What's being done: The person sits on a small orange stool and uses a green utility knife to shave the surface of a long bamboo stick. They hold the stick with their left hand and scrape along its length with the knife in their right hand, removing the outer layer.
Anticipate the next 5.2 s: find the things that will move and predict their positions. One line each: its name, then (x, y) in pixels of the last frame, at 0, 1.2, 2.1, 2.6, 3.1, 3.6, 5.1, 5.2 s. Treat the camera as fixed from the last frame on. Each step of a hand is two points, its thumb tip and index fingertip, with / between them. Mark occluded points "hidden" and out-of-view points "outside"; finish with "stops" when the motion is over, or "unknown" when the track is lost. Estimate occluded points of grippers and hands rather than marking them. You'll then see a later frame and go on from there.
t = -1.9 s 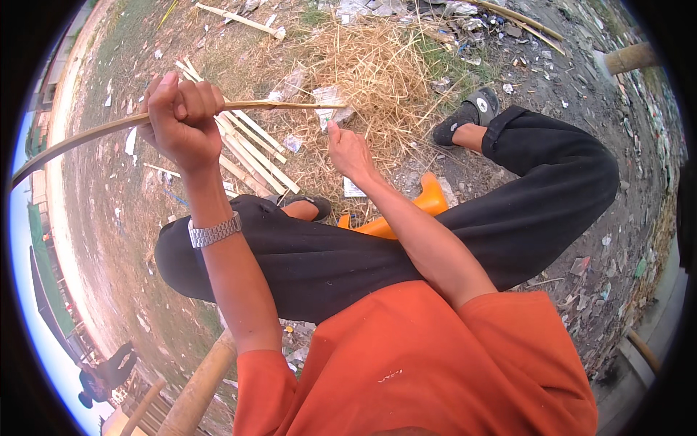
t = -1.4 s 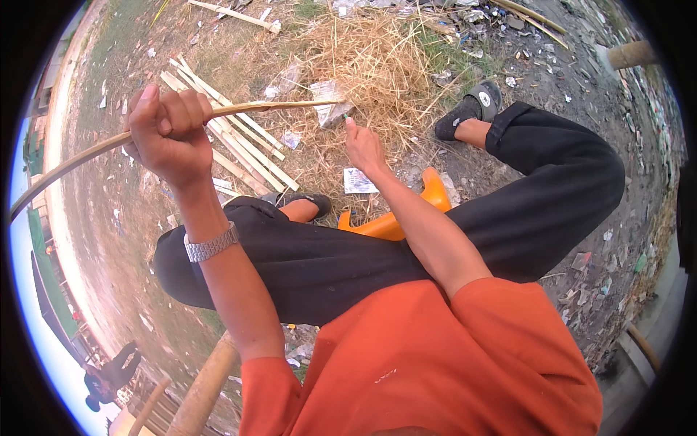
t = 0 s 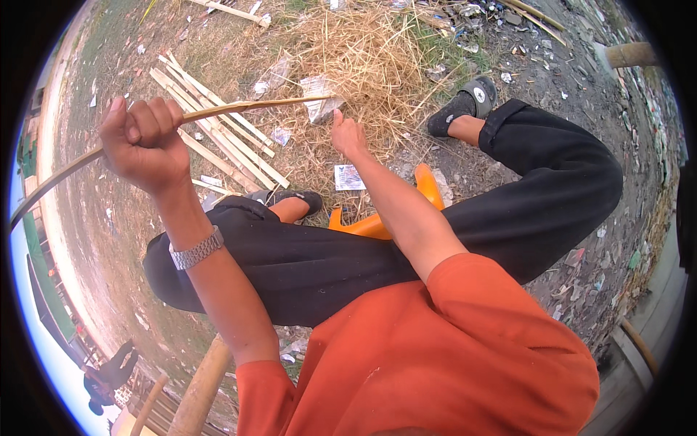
long split bamboo stick: (194, 116) (172, 122) (177, 129) (128, 139) (128, 154) (148, 178) (138, 209) (148, 191)
green-handled utility knife: (337, 109) (287, 105) (298, 108) (302, 112) (301, 120) (315, 118) (286, 143) (297, 131)
left hand: (116, 104)/(127, 142) (105, 105)/(126, 131) (107, 106)/(139, 135) (123, 100)/(151, 124) (131, 114)/(163, 137) (140, 144)/(181, 156) (113, 190)/(152, 200) (112, 180)/(152, 200)
right hand: (338, 110)/(342, 131) (299, 106)/(307, 141) (305, 114)/(315, 145) (301, 116)/(311, 140) (308, 125)/(322, 151) (317, 127)/(335, 156) (295, 142)/(313, 160) (298, 133)/(314, 151)

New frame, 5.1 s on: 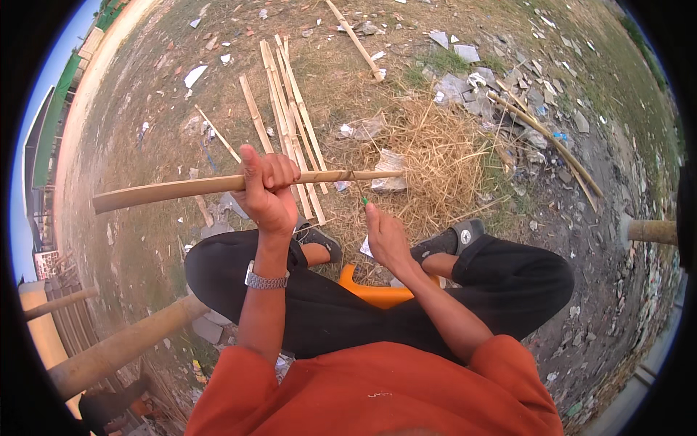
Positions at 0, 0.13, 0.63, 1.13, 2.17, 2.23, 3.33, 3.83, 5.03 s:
long split bamboo stick: (251, 181) (271, 177) (287, 175) (296, 173) (307, 164) (311, 165) (297, 155) (297, 161) (287, 158)
green-handled utility knife: (365, 201) (378, 198) (368, 197) (389, 190) (399, 191) (401, 191) (398, 189) (403, 189) (389, 187)
left hand: (241, 149)/(265, 183) (248, 143)/(266, 184) (256, 143)/(264, 187) (262, 141)/(266, 187) (269, 140)/(263, 180) (271, 141)/(265, 181) (259, 128)/(256, 166) (266, 130)/(263, 169) (260, 123)/(262, 166)
right hand: (374, 207)/(373, 224) (380, 202)/(379, 219) (375, 203)/(374, 218) (393, 196)/(389, 212) (401, 194)/(399, 217) (404, 193)/(403, 216) (399, 193)/(396, 215) (407, 191)/(407, 210) (393, 189)/(395, 214)

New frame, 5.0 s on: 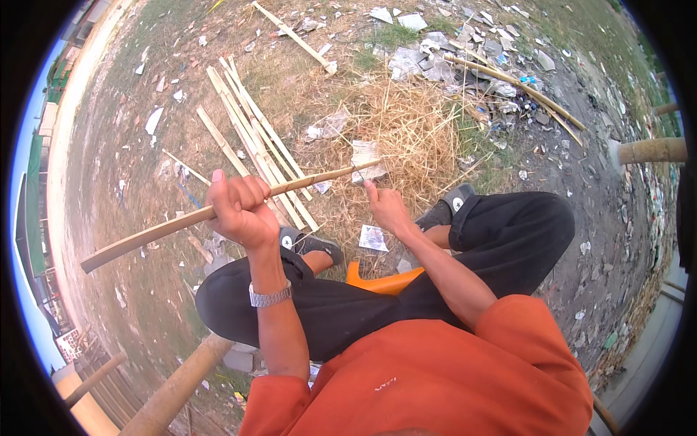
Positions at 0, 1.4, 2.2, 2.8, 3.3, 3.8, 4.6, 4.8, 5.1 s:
long split bamboo stick: (251, 197) (259, 196) (260, 197) (254, 199) (257, 193) (271, 201) (246, 209) (254, 211) (259, 207)
green-handled utility knife: (365, 181) (387, 171) (371, 179) (374, 175) (378, 169) (386, 167) (353, 189) (359, 190) (364, 191)
left hand: (212, 174)/(231, 213) (217, 172)/(232, 211) (224, 182)/(235, 216) (219, 178)/(232, 212) (218, 174)/(232, 207) (233, 182)/(243, 216) (237, 201)/(241, 224) (243, 206)/(247, 223) (250, 204)/(251, 220)
right hand: (369, 181)/(379, 205) (390, 173)/(398, 186) (372, 182)/(380, 207) (376, 177)/(383, 197) (379, 168)/(383, 185) (387, 168)/(394, 184) (355, 191)/(369, 222) (361, 193)/(370, 221) (368, 193)/(376, 218)

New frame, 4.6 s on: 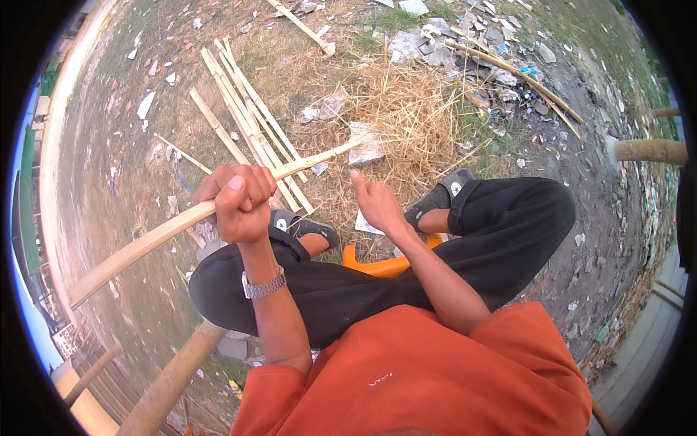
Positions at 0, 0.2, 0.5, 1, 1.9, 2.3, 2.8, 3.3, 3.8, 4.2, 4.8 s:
long split bamboo stick: (244, 187) (252, 189) (258, 185) (249, 178) (239, 174) (243, 171) (243, 166) (245, 168) (240, 173) (241, 165) (236, 151)
green-handled utility knife: (352, 170) (358, 172) (362, 172) (359, 167) (361, 157) (362, 160) (359, 159) (364, 159) (368, 144) (371, 142) (350, 155)
left hand: (234, 179)/(238, 203) (240, 184)/(244, 202) (249, 182)/(249, 199) (231, 170)/(234, 191) (206, 153)/(218, 181) (207, 153)/(219, 182) (218, 155)/(220, 181) (222, 158)/(224, 185) (224, 152)/(228, 179) (227, 141)/(229, 169) (191, 132)/(201, 158)
right hand: (354, 172)/(367, 204) (360, 174)/(368, 203) (366, 175)/(374, 201) (367, 169)/(374, 190) (364, 157)/(373, 184) (367, 163)/(376, 183) (362, 160)/(370, 187) (369, 160)/(378, 182) (370, 148)/(378, 164) (374, 143)/(385, 157) (357, 155)/(356, 170)

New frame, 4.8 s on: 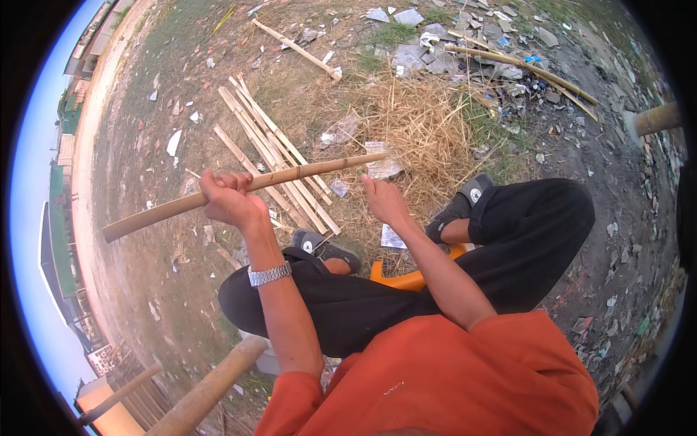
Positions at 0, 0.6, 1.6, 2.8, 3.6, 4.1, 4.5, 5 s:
long split bamboo stick: (248, 184) (254, 179) (220, 188) (246, 179) (247, 177) (244, 173) (233, 177) (233, 178)
green-handled utility knife: (363, 174) (388, 166) (372, 188) (369, 173) (376, 168) (401, 176) (375, 174) (379, 188)
left hand: (208, 172)/(219, 193) (213, 164)/(223, 192) (217, 162)/(231, 185) (214, 157)/(231, 188) (216, 152)/(232, 184) (220, 148)/(234, 175) (218, 153)/(235, 176) (216, 153)/(232, 179)
right hand: (368, 174)/(372, 188) (387, 166)/(395, 182) (379, 184)/(381, 207) (366, 181)/(377, 184) (382, 176)/(390, 180) (402, 183)/(409, 187) (386, 180)/(384, 191) (390, 197)/(386, 208)

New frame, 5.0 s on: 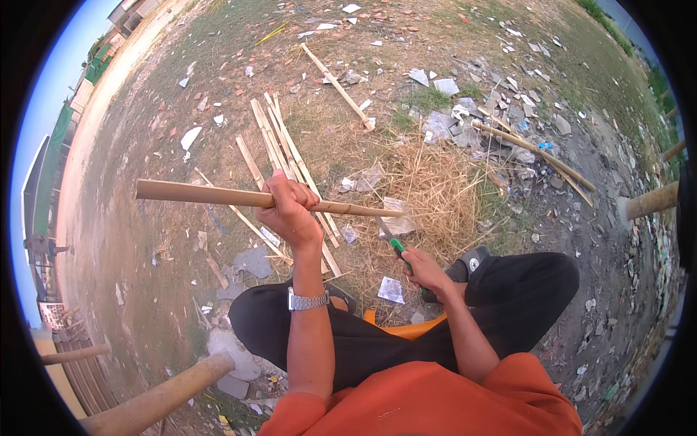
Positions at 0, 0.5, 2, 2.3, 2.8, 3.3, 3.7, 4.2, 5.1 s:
long split bamboo stick: (285, 202) (289, 203) (296, 205) (303, 205) (302, 205) (311, 203) (309, 201) (310, 205) (315, 204)
green-handled utility knife: (396, 244) (402, 224) (386, 228) (403, 234) (381, 224) (386, 229) (396, 224) (391, 228) (405, 241)
left hand: (275, 171)/(284, 202) (269, 170)/(276, 203) (275, 173)/(278, 208) (282, 171)/(284, 208) (280, 172)/(284, 207) (292, 168)/(295, 206) (287, 168)/(292, 202) (290, 171)/(290, 204) (295, 174)/(293, 205)
right hand: (405, 254)/(399, 263) (406, 236)/(406, 243) (389, 237)/(392, 246) (403, 239)/(405, 247) (386, 234)/(387, 243) (392, 238)/(392, 249) (399, 231)/(400, 241) (399, 237)/(399, 246) (409, 244)/(408, 253)

